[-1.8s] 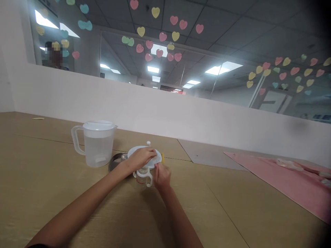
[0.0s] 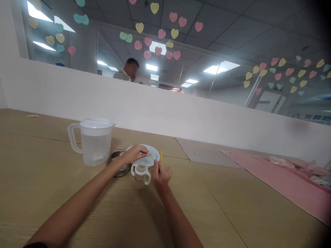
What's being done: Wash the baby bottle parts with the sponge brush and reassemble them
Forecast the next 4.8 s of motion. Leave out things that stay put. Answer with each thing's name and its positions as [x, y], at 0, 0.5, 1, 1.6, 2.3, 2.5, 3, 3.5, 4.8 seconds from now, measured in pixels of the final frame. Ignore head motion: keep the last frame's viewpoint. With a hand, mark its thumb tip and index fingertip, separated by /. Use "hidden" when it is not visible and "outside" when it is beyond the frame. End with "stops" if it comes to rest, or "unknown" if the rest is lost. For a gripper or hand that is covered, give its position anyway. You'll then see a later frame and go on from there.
weighted bottle straw: [151, 156] [150, 152] [147, 152] [144, 154] [146, 141] [151, 148] [146, 147] [145, 149] [137, 174]
left hand: [149, 155]/[150, 157] [148, 151]/[150, 152] [145, 149]/[146, 150] [136, 155]/[137, 156] [147, 141]/[150, 141] [149, 151]/[152, 152] [148, 148]/[149, 149] [147, 148]/[149, 148] [125, 158]/[125, 157]
right hand: [157, 162]/[155, 170] [166, 162]/[162, 172] [174, 158]/[170, 169] [169, 156]/[165, 164] [159, 159]/[158, 165] [159, 158]/[157, 165] [158, 159]/[157, 165] [158, 159]/[157, 165] [157, 159]/[158, 159]

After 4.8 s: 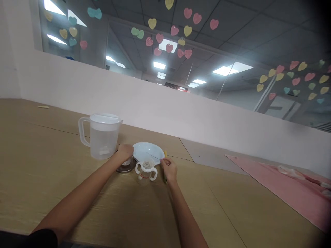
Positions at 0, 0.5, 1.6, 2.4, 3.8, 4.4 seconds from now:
white screw collar ring: [127, 162] [159, 157] [166, 160] [169, 158] [148, 162] [148, 163]
silicone bottle nipple: hidden [158, 153] [163, 155] [169, 152] [148, 157] [149, 159]
left hand: [131, 155]/[131, 154] [157, 150]/[155, 152] [163, 163]/[166, 154] [150, 156]/[152, 147] [146, 174]/[145, 156] [145, 172]/[143, 160]
right hand: [162, 159]/[163, 159] [158, 160]/[167, 148] [161, 160]/[169, 152] [165, 158]/[171, 152] [151, 166]/[151, 165] [148, 169]/[146, 168]

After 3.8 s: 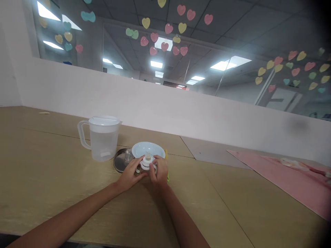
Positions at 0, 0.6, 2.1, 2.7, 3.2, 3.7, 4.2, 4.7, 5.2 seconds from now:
left hand: [147, 174]/[145, 156] [146, 172]/[144, 160] [146, 173]/[143, 155] [145, 170]/[146, 162] [145, 170]/[146, 161] [145, 170]/[145, 161] [145, 170]/[146, 161] [138, 164]/[138, 151] [130, 158]/[130, 152]
right hand: [152, 165]/[151, 164] [148, 168]/[146, 168] [147, 164]/[147, 157] [145, 164]/[149, 159] unknown

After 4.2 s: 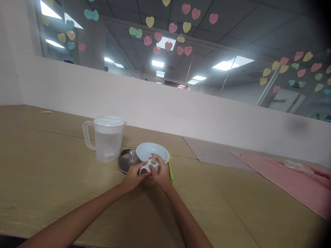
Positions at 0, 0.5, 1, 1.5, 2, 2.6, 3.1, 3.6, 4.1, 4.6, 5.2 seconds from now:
clear dome bottle cap: [132, 157] [132, 157] [132, 158] [137, 151] [157, 159] [154, 160] [154, 159] [154, 160] [154, 160] [162, 157] [177, 155]
left hand: [152, 172]/[151, 163] [144, 166]/[143, 153] [135, 159]/[134, 153] [137, 158]/[138, 147] [150, 175]/[148, 154] [152, 174]/[150, 158] [152, 174]/[151, 159] [152, 175]/[149, 158] [153, 176]/[151, 164] stops
right hand: [151, 164]/[152, 155] [150, 165]/[155, 154] [149, 165]/[155, 154] [150, 167]/[159, 153] [156, 165]/[163, 153] [154, 164]/[159, 153] [154, 165]/[156, 156] [154, 165]/[156, 157] [155, 164]/[156, 158] [161, 163]/[163, 154] [173, 160]/[178, 153]

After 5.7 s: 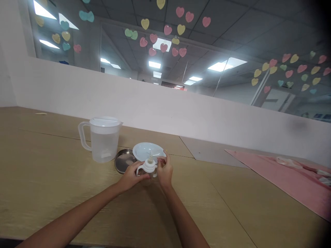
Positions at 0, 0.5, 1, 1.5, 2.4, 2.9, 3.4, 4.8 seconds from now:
white screw collar ring: [149, 164] [150, 164] [150, 164] [149, 162] [153, 162] [167, 154] [177, 147] [158, 152]
silicone bottle nipple: [150, 159] [150, 160] [150, 160] [149, 158] [154, 157] [168, 151] [179, 144] [159, 148]

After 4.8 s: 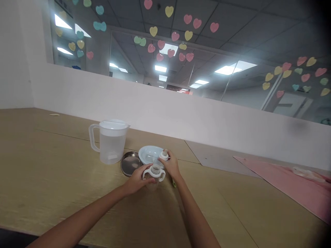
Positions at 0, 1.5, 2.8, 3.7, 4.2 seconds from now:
white screw collar ring: [164, 156] [150, 172] [149, 169] [143, 160] [145, 157]
silicone bottle nipple: [165, 152] [155, 172] hidden [171, 157] [166, 163]
left hand: [155, 180]/[154, 164] [150, 177]/[152, 165] [150, 177]/[152, 163] [144, 165]/[144, 153] [147, 158]/[146, 152]
right hand: [160, 157]/[163, 151] [151, 169]/[155, 175] [154, 159]/[156, 172] [172, 151]/[171, 161] [166, 163]/[164, 159]

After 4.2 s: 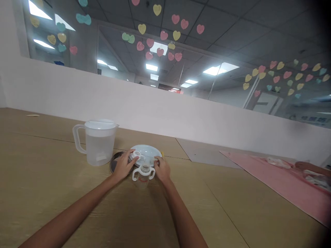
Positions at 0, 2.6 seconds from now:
translucent plastic pitcher: [100, 143] [116, 138]
left hand: [137, 157]/[136, 151] [114, 119]/[113, 118]
right hand: [156, 160]/[154, 157] [172, 163]/[166, 164]

